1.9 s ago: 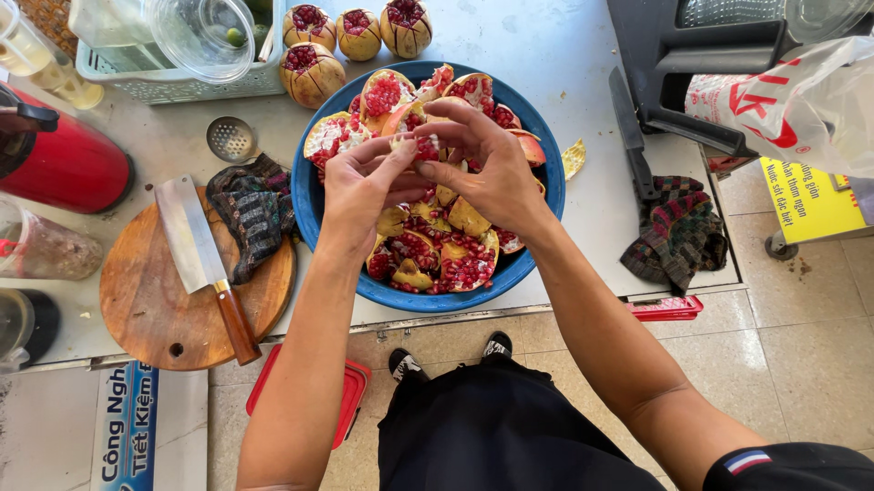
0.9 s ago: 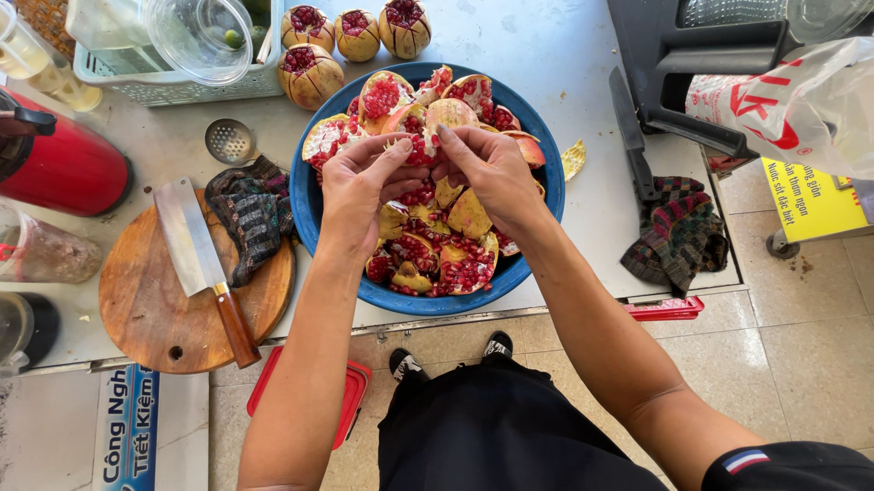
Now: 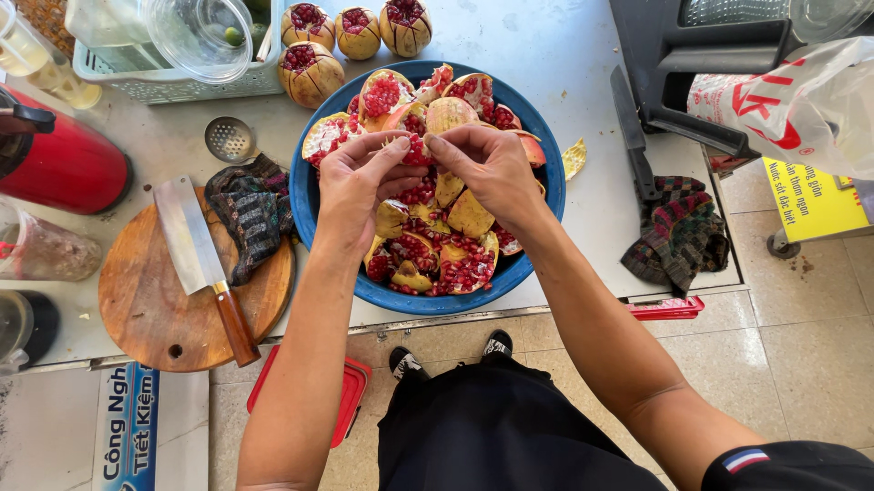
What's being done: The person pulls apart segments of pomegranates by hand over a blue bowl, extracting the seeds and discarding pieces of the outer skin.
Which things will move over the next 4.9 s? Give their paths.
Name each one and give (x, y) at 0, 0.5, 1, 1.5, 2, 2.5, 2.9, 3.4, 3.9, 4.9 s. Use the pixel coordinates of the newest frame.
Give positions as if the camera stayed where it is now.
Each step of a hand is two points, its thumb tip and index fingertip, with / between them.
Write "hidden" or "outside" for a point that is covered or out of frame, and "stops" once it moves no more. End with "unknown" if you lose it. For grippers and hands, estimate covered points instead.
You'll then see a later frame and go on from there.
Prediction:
left hand: (398, 143)/(404, 135) (401, 144)/(407, 134) (414, 154)/(416, 132) (408, 146)/(410, 133) (416, 150)/(418, 131) (419, 155)/(422, 136) (410, 154)/(414, 132) (410, 154)/(413, 136) (418, 159)/(420, 140) (411, 165)/(412, 135)
right hand: (436, 145)/(431, 145) (435, 141)/(445, 144) (447, 129)/(436, 138) (450, 127)/(439, 146) (441, 134)/(433, 144) (439, 136)/(430, 146) (428, 146)/(428, 138) (440, 133)/(426, 151) (430, 143)/(425, 134) (422, 155)/(421, 138)

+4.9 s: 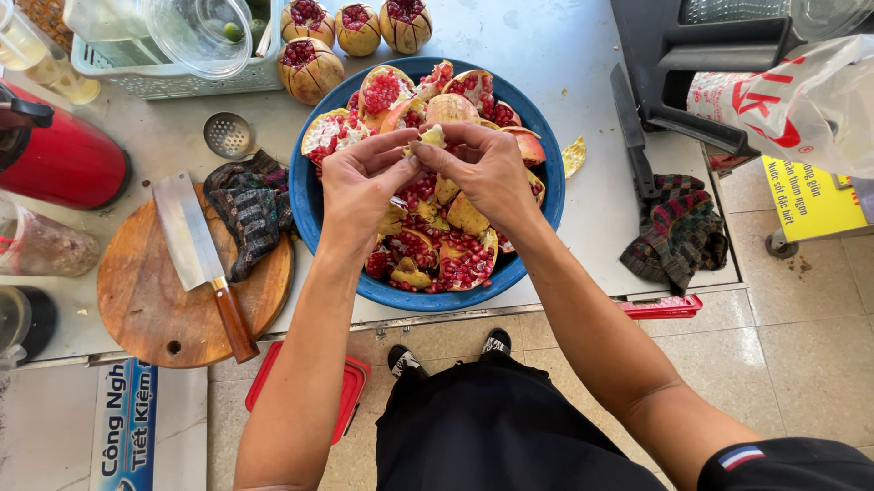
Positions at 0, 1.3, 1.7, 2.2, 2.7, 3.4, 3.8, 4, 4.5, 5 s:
small pomegranate segment with yellow rind: (429, 139) (485, 110) (536, 140) (595, 174) stops
pomegranate segment with pale membrane: hidden (486, 165) (486, 165) (492, 167) (461, 147) (452, 157) (450, 161) (445, 157) (435, 151) (442, 147)
left hand: (414, 160)/(415, 130) (427, 166)/(422, 146) (468, 180)/(428, 179) (448, 173)/(435, 161) (457, 169)/(445, 129) (444, 167)/(434, 134) (442, 168)/(442, 139) (437, 166)/(433, 135) (435, 161)/(430, 131) (427, 158)/(425, 117)
right hand: (424, 150)/(423, 134) (497, 113)/(492, 106) (563, 121)/(572, 103) (482, 183)/(498, 148) (481, 144)/(467, 126) (464, 138)/(451, 133) (453, 148)/(448, 148) (473, 131)/(461, 140) (445, 143)/(441, 130) (462, 133)/(455, 130)

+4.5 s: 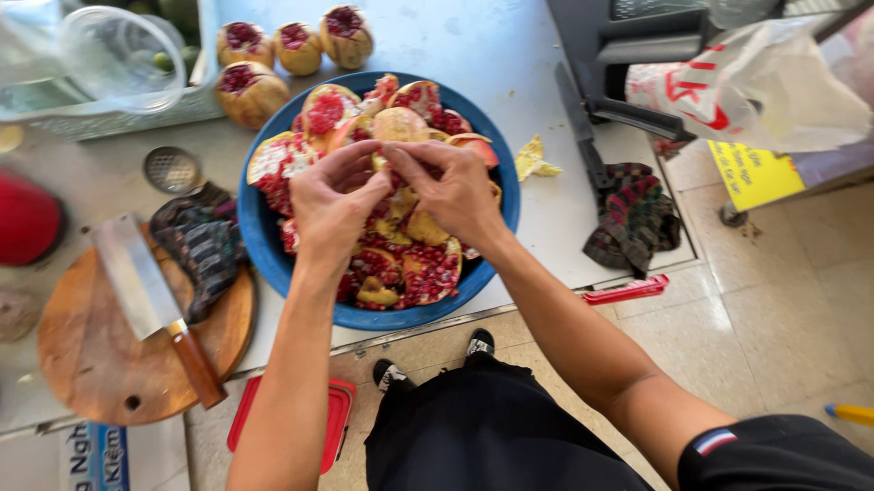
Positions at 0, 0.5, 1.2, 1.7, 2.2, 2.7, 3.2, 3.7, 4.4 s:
left hand: (384, 174)/(377, 144) (376, 171)/(370, 131) (383, 178)/(380, 136) (381, 183)/(377, 140) (375, 177)/(371, 134) (382, 179)/(369, 130) (393, 172)/(373, 147) (384, 159)/(379, 141) (373, 154)/(370, 142)
right hand: (392, 156)/(387, 142) (408, 144)/(402, 141) (401, 142)/(398, 157) (406, 142)/(392, 147) (406, 138)/(398, 147) (397, 153)/(395, 150) (392, 151)/(384, 143) (394, 144)/(388, 131) (397, 139)/(384, 134)

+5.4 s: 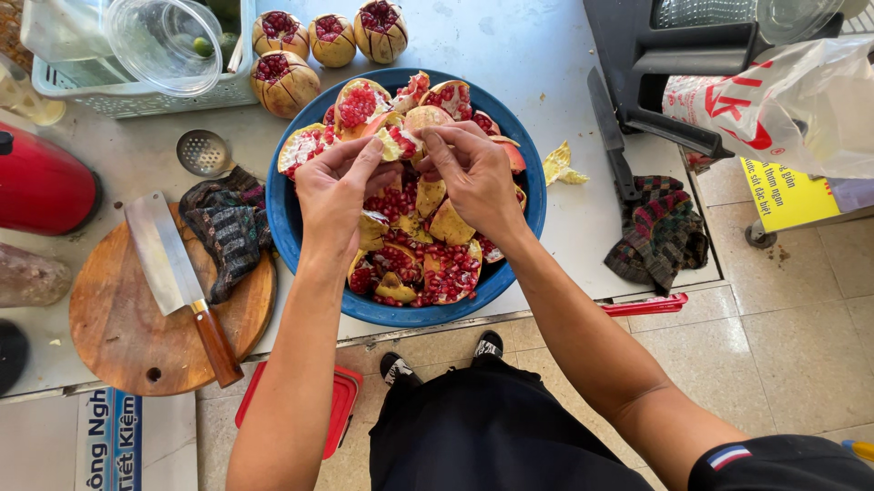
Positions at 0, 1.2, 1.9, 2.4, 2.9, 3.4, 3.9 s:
left hand: (376, 143)/(383, 136) (401, 162)/(395, 146) (383, 160)/(383, 129) (384, 155)/(389, 134) (381, 145)/(381, 129) stops
right hand: (425, 141)/(414, 134) (413, 144)/(410, 141) (418, 134)/(405, 120) (414, 141)/(403, 135) (413, 140)/(398, 125) (399, 153)/(404, 128) (406, 153)/(400, 132)

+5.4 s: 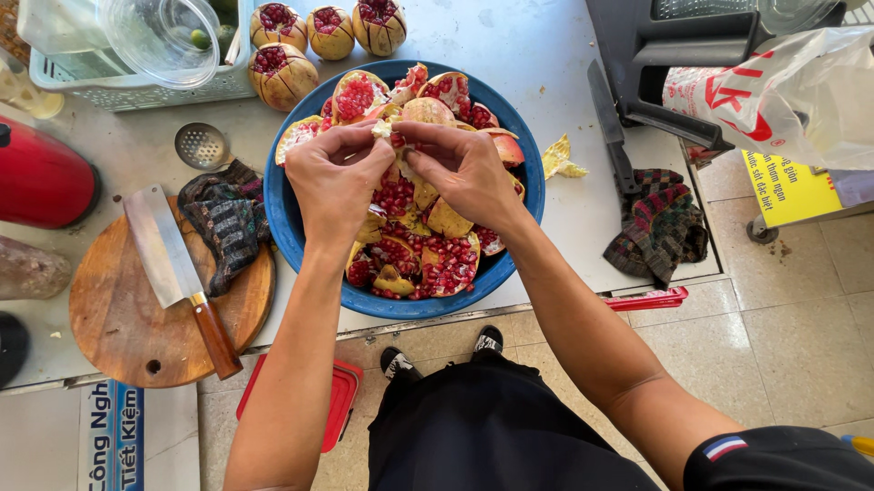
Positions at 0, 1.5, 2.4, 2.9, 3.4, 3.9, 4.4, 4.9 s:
pomegranate segment with pale membrane: (386, 134) (389, 129) (383, 130) (389, 116) (426, 119) (426, 129) (415, 135) (407, 137)
left hand: (385, 140)/(378, 125) (378, 133)/(370, 128) (369, 128)/(361, 121) (368, 126)/(365, 117) (429, 119)/(423, 95) (425, 141)/(421, 120) (411, 143)/(406, 126) (402, 147)/(399, 126)
right hand: (408, 157)/(396, 126) (420, 139)/(408, 127) (424, 137)/(408, 133) (431, 138)/(415, 120) (456, 143)/(450, 121) (451, 143)/(448, 106) (446, 143)/(434, 128) (431, 150)/(422, 125)

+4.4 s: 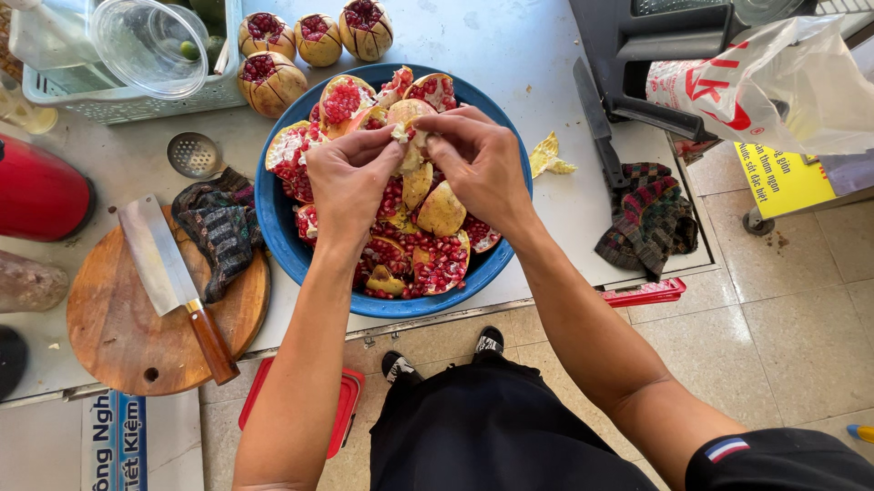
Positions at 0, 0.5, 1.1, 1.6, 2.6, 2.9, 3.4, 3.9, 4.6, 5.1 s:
pomegranate segment with pale membrane: (406, 136) (398, 139) (386, 132) (512, 97) (492, 155) (492, 155) hidden hidden hidden hidden
left hand: (400, 143)/(394, 127) (391, 147)/(387, 127) (380, 143)/(375, 119) (513, 99)/(512, 78) (532, 152)/(529, 146) (465, 261)/(464, 251) (415, 452)/(413, 426) outside outside (446, 474)/(437, 448)
right hand: (434, 142)/(421, 127) (419, 149)/(410, 125) (428, 141)/(419, 125) (554, 119)/(546, 105) (517, 223)/(510, 214) (518, 228)/(515, 215) (469, 171)/(460, 157) (472, 268)/(476, 270) (439, 392)/(434, 389) (430, 376)/(426, 374)

